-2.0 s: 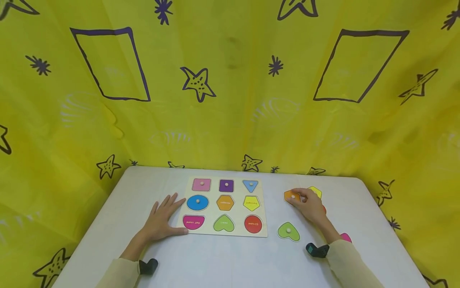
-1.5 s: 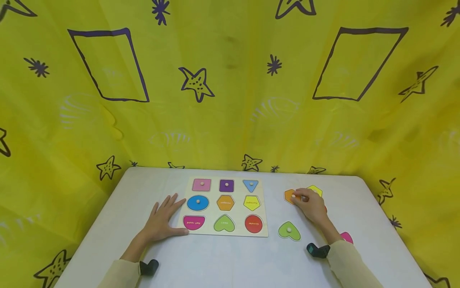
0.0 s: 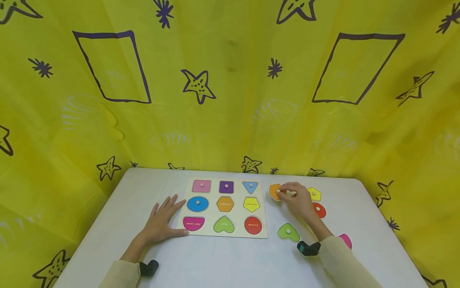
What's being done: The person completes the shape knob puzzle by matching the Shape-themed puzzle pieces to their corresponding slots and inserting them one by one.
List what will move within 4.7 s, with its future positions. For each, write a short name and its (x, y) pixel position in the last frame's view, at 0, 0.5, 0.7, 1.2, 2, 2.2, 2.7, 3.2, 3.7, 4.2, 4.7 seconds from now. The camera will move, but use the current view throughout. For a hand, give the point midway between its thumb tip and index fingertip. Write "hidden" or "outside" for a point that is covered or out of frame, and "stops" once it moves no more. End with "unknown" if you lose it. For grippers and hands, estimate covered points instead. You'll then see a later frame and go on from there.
orange hexagon puzzle piece: (277, 192) (261, 192) (253, 193) (236, 198) (225, 203) stops
right hand: (281, 192) (264, 192) (256, 193) (239, 199) (229, 205) (229, 205) (229, 205) (228, 205) (242, 193) (277, 183) (302, 186)

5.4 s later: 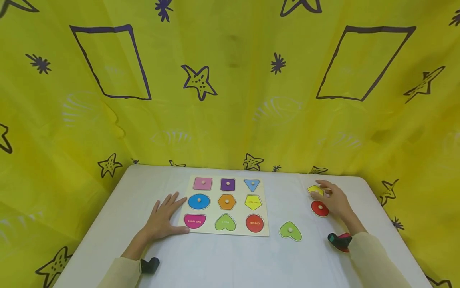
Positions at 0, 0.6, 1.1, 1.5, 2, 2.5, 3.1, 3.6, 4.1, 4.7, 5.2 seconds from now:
yellow pentagon puzzle piece: (316, 190) (315, 192) (315, 192) (316, 191) (315, 192) (307, 187) (288, 185) (271, 187) (258, 195) (253, 201) (252, 201)
right hand: (317, 188) (320, 193) (321, 193) (321, 193) (321, 192) (312, 187) (292, 184) (275, 187) (262, 196) (256, 201) (256, 203)

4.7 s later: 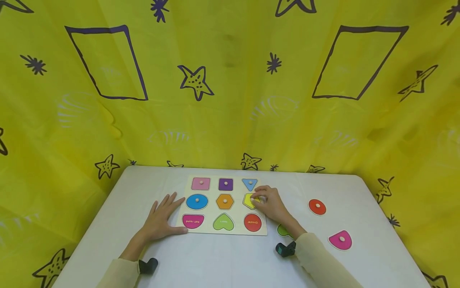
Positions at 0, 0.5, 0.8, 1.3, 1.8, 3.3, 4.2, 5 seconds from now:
right hand: (254, 201) (254, 202) (254, 202) (254, 202) (263, 201) (339, 230) (343, 240) (342, 238)

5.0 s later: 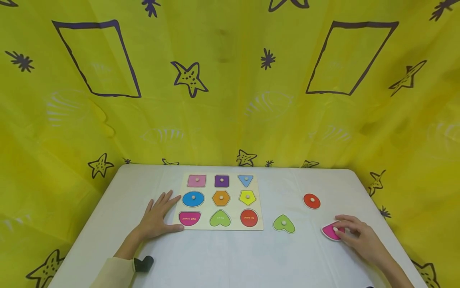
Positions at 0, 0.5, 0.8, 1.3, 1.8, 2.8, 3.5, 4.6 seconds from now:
magenta semicircle puzzle piece: (333, 231) (320, 218) (305, 209) (278, 200) (258, 196) (215, 202) (190, 216) (189, 218)
right hand: (336, 231) (325, 218) (309, 209) (282, 200) (260, 196) (216, 202) (192, 214) (190, 218)

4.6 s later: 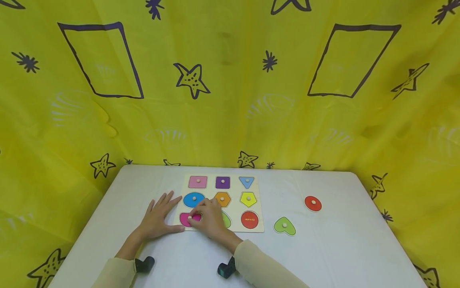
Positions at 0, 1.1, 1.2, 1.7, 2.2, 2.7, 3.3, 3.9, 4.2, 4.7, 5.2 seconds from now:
green heart puzzle piece: (285, 226) (285, 226) (285, 226) (285, 226) (285, 226) (285, 226) (285, 225) (285, 225) (285, 224) (276, 216) (257, 208)
right hand: (191, 219) (230, 214) (237, 213) (274, 210) (286, 216) (286, 224) (287, 226) (287, 226) (287, 227) (279, 218) (259, 209)

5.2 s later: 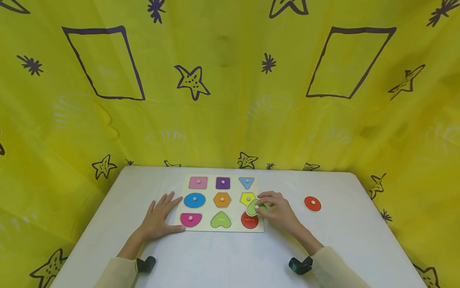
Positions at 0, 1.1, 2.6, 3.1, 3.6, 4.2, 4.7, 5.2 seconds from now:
green heart puzzle piece: (257, 208) (225, 211) (221, 219) stops
right hand: (259, 209) (228, 212) (223, 221) (223, 220) (237, 209) (276, 198) (304, 197) (316, 200)

